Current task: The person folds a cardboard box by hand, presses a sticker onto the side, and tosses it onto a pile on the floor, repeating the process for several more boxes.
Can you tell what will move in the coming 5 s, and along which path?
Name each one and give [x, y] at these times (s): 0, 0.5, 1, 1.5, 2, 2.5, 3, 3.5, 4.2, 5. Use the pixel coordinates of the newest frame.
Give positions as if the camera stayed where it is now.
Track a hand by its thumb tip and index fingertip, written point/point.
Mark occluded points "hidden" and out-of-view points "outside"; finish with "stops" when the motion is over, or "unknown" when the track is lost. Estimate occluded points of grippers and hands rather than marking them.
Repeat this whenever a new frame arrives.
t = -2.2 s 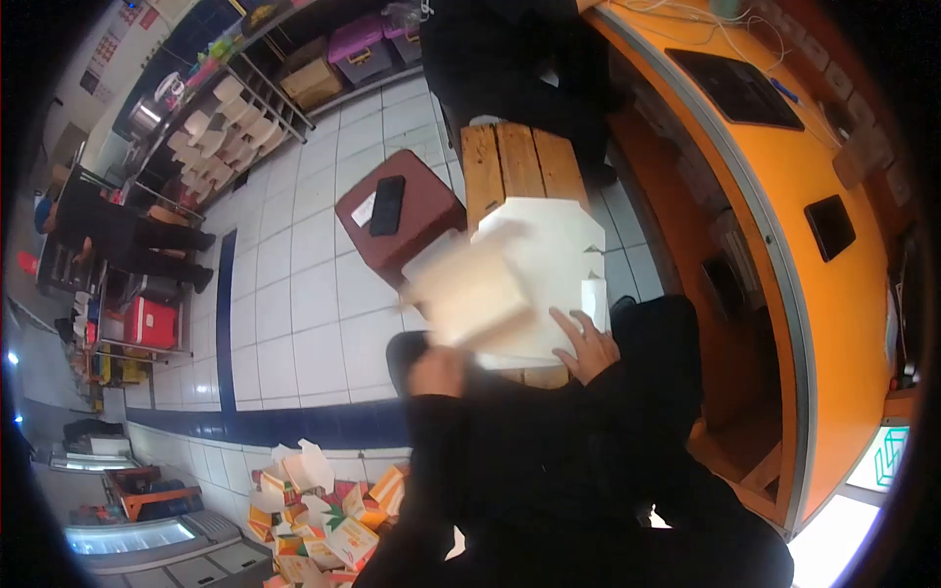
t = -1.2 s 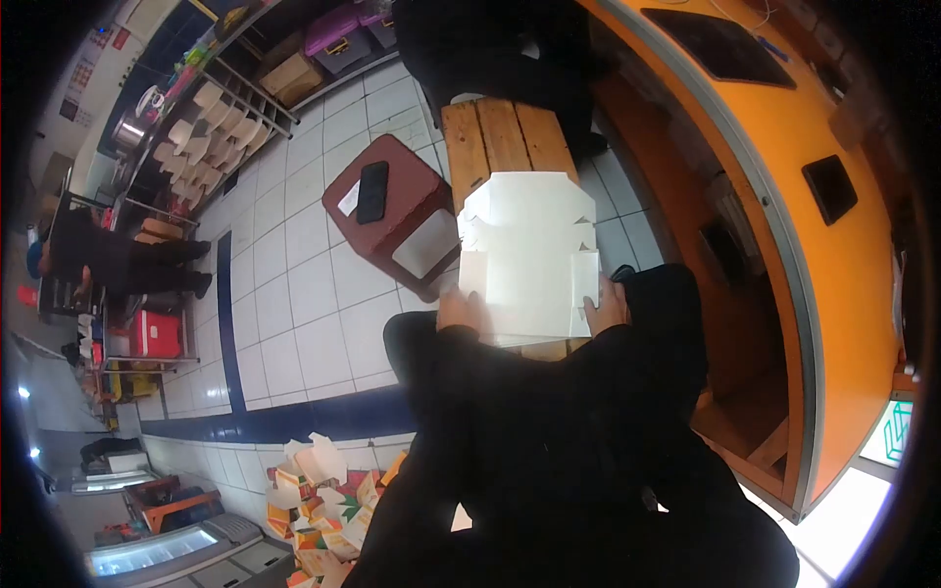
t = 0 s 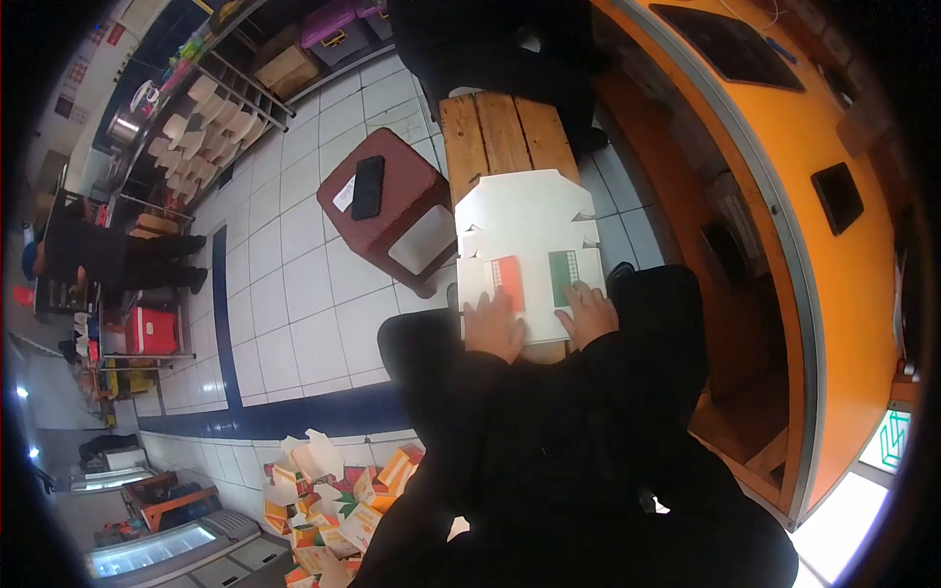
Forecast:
white cardboard box with orange and green flaps: [528, 257] [526, 253] [526, 247] [531, 255] [508, 261] [492, 259] [490, 257] [499, 253] [519, 261] [529, 279]
left hand: [520, 318]/[508, 295] [562, 269]/[556, 269] [569, 272]/[569, 268] [562, 290]/[563, 271] [483, 291]/[494, 285] [488, 288]/[482, 281] [499, 287]/[497, 282] [512, 293]/[505, 279] [472, 276]/[477, 284] [498, 299]/[493, 300]
right hand: [564, 307]/[568, 284] [583, 300]/[582, 275] [590, 298]/[592, 295] [591, 289]/[595, 282] [587, 291]/[589, 281] [519, 354]/[514, 328] [528, 327]/[537, 329] [531, 325]/[537, 325] [516, 324]/[520, 316] [505, 318]/[503, 294]

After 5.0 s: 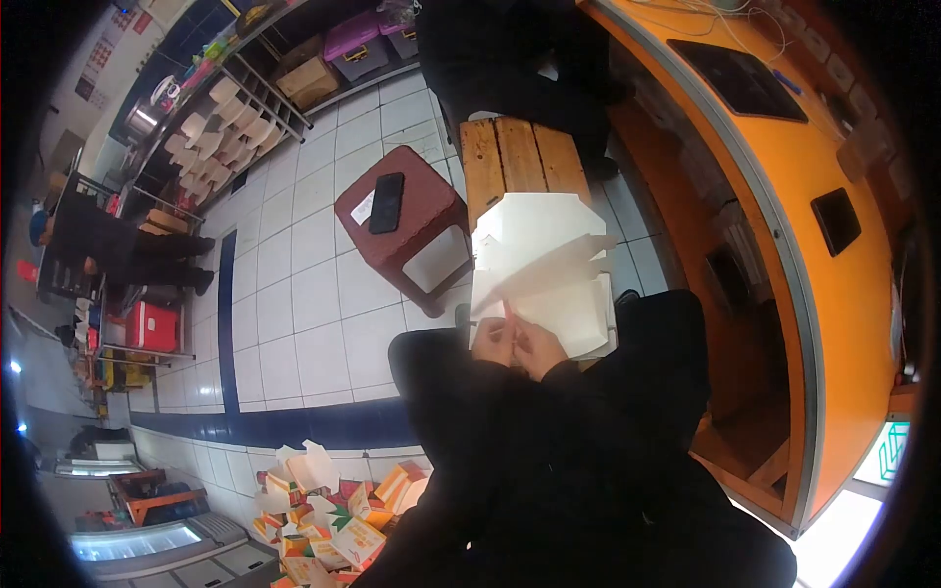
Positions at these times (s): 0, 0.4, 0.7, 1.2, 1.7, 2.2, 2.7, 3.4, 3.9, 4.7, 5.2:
white cardboard box with orange and green flaps: [544, 298] [541, 295] [524, 296] [524, 299] [533, 308] [522, 304] outside hidden hidden hidden hidden
white cardboard box with orange and green flaps: [535, 223] [535, 223] [535, 223] [535, 223] [535, 223] [535, 223] [535, 223] [542, 276] stops
left hand: [512, 317]/[506, 319] [504, 312]/[494, 311] [581, 306]/[565, 303] [565, 293]/[567, 306] [513, 367]/[510, 353] [498, 353]/[492, 356] [305, 546]/[296, 540] [492, 318]/[475, 306] [532, 341]/[524, 322] [575, 289]/[575, 293] [592, 319]/[591, 312]
right hand: [517, 337]/[517, 313] [602, 251]/[610, 239] [586, 266]/[593, 271] [575, 290]/[581, 291] [578, 354]/[578, 330] [571, 348]/[570, 327] [583, 325]/[598, 281] [600, 318]/[616, 298] [582, 328]/[581, 302] [606, 334]/[620, 316] [598, 319]/[601, 317]

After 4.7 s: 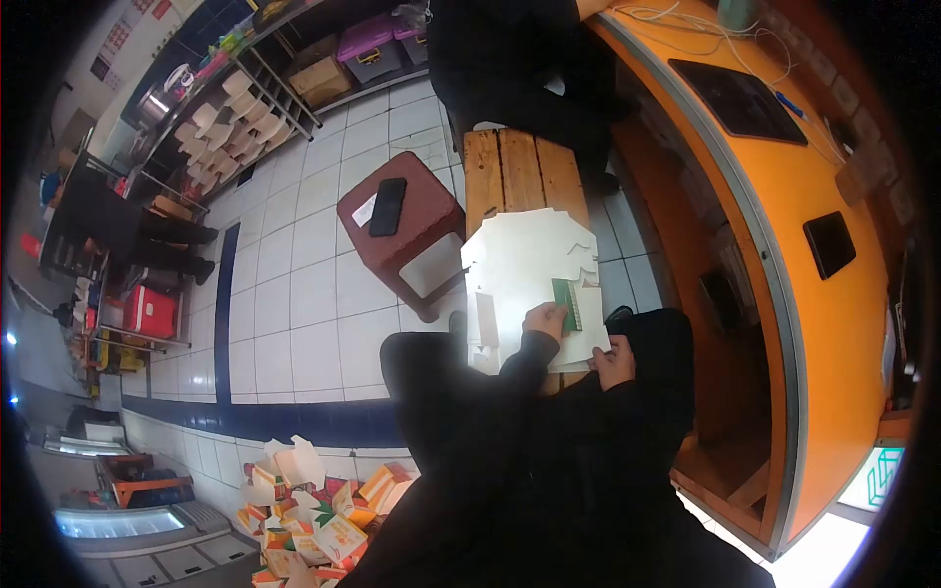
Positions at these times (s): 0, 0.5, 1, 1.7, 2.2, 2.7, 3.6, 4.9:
white cardboard box with orange and green flaps: [531, 290] [535, 290] [540, 284] [513, 290] [502, 285] [516, 278] [535, 298] [521, 312]
left hand: [565, 301]/[565, 305] [579, 332]/[579, 325] [467, 310]/[462, 304] [502, 317]/[501, 313] [496, 311]/[495, 309] [515, 322]/[508, 309] [500, 327]/[499, 327] [567, 330]/[559, 335]
right hand: [593, 348]/[609, 331] [585, 332]/[588, 331] [605, 321]/[606, 317] [549, 354]/[561, 324] [510, 380]/[513, 369] [531, 352]/[538, 351] [516, 345]/[517, 338] [573, 305]/[577, 307]

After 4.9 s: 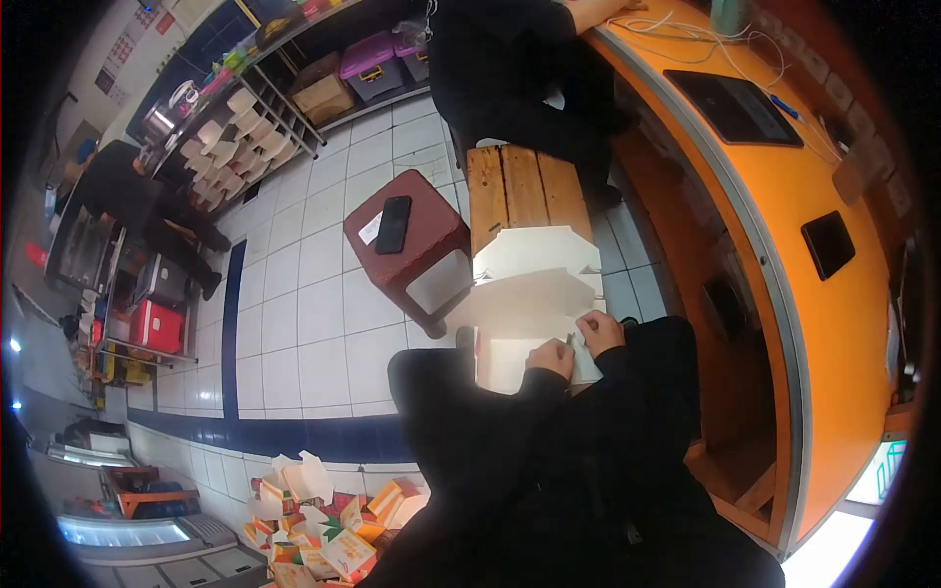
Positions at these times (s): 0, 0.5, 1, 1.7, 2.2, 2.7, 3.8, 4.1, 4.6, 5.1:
white cardboard box with orange and green flaps: [526, 326] [516, 339] [519, 340] [190, 540] hidden hidden hidden hidden hidden hidden
thin stack of flat white box blanks: [535, 257] [535, 257] [535, 257] [535, 257] [535, 257] [532, 308] [533, 282] [535, 304] [537, 304] [531, 282]
left hand: [572, 343]/[564, 348] [553, 327]/[550, 329] [484, 396]/[486, 381] [265, 526]/[260, 520] [409, 364]/[396, 350] [494, 340]/[473, 328] [487, 324]/[475, 307] [493, 328]/[479, 322] [490, 331]/[487, 323] [504, 319]/[495, 311]
right hand: [578, 317]/[581, 319] [562, 330]/[571, 333] [562, 377]/[568, 369] [578, 349]/[588, 308] [588, 336]/[609, 320] [588, 338]/[609, 319] [593, 309]/[604, 295] [591, 316]/[603, 307] [587, 326]/[586, 328] [580, 315]/[585, 320]

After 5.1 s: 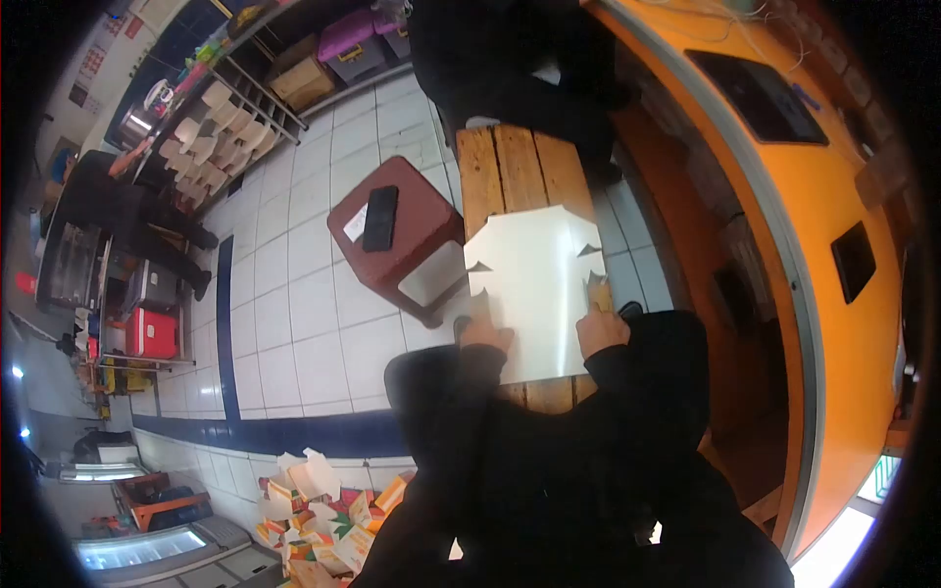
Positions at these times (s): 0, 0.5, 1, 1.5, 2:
left hand: [504, 321]/[494, 312] [507, 325]/[498, 316] [497, 358]/[487, 329] [495, 368]/[483, 368] [511, 360]/[506, 356]
right hand: [586, 315]/[591, 319] [579, 318]/[581, 322] [592, 345]/[604, 316] [594, 358]/[602, 350] [578, 357]/[583, 355]

